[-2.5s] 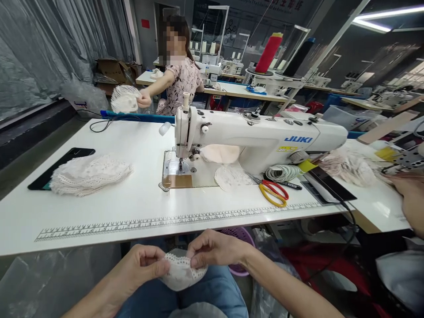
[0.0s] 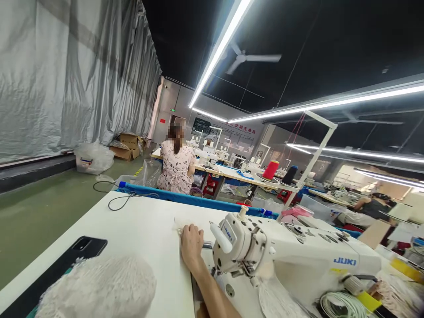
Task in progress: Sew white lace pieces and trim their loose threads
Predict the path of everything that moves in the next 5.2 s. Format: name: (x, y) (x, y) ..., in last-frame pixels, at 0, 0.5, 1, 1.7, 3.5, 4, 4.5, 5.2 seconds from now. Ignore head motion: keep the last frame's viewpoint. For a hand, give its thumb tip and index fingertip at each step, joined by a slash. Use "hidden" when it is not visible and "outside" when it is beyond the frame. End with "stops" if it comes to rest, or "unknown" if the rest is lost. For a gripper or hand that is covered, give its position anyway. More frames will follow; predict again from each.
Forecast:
white lace piece: (182, 231) (166, 253) (129, 269) outside (219, 313) (217, 297) (213, 294) (208, 276)
right hand: (186, 232)/(183, 233) (171, 221)/(175, 233) (127, 229)/(129, 231) outside outside/(231, 317) outside/(225, 302) outside/(227, 304) outside/(227, 303)

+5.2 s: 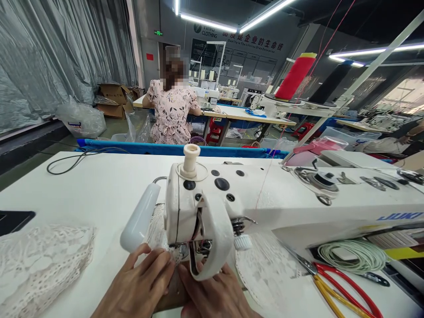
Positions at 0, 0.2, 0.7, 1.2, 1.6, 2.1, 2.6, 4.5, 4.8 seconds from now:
white lace piece: (162, 238) (162, 237) (162, 236) (158, 239) (167, 280) (167, 272) (167, 261) (162, 261) (154, 272)
left hand: (170, 272)/(177, 263) (170, 273)/(177, 264) (168, 279)/(174, 276) (169, 251)/(172, 255) (184, 314)/(179, 294) (179, 278)/(182, 258) (186, 304)/(184, 278) (160, 241)/(171, 237) unknown
right hand: (183, 297)/(181, 268) (183, 297)/(182, 267) (183, 297)/(182, 268) outside/(178, 266) outside/(181, 283) (181, 300)/(180, 258) outside/(185, 291) outside/(183, 266) (187, 297)/(186, 276)

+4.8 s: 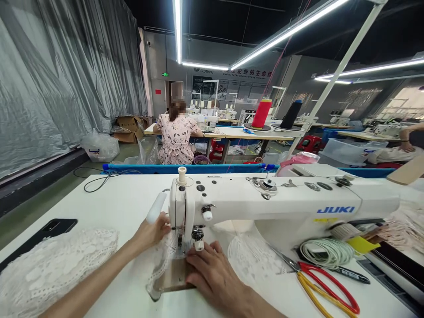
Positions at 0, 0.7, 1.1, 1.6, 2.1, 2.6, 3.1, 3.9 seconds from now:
white lace piece: (163, 258) outside hidden hidden hidden hidden hidden hidden

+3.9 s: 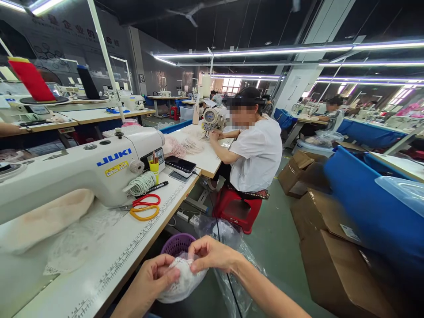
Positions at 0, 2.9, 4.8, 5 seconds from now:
white lace piece: (180, 277) hidden outside outside
right hand: (191, 275)/(189, 266) outside outside outside

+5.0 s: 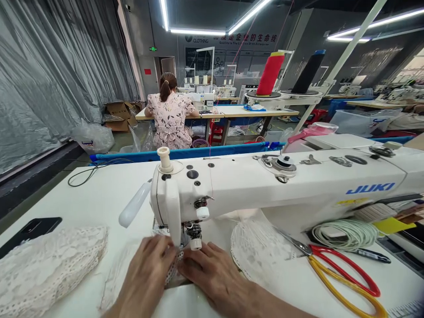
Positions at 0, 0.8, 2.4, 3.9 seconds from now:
white lace piece: (142, 268) (146, 255) (143, 262) (151, 259)
left hand: (166, 248)/(178, 248) (175, 263)/(181, 253) (170, 298)/(174, 289) (162, 230)/(165, 231)
right hand: (189, 270)/(179, 267) (190, 270)/(188, 269) (184, 257)/(167, 242) (185, 265)/(179, 267)

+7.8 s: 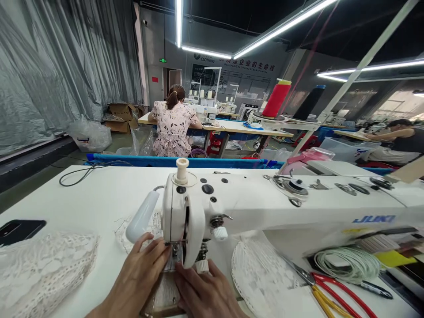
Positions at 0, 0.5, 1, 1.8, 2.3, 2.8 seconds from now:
white lace piece: (265, 272) (264, 271) outside (309, 317) stops
right hand: (177, 286)/(176, 274) outside/(233, 294) outside outside outside (174, 296)/(187, 317)

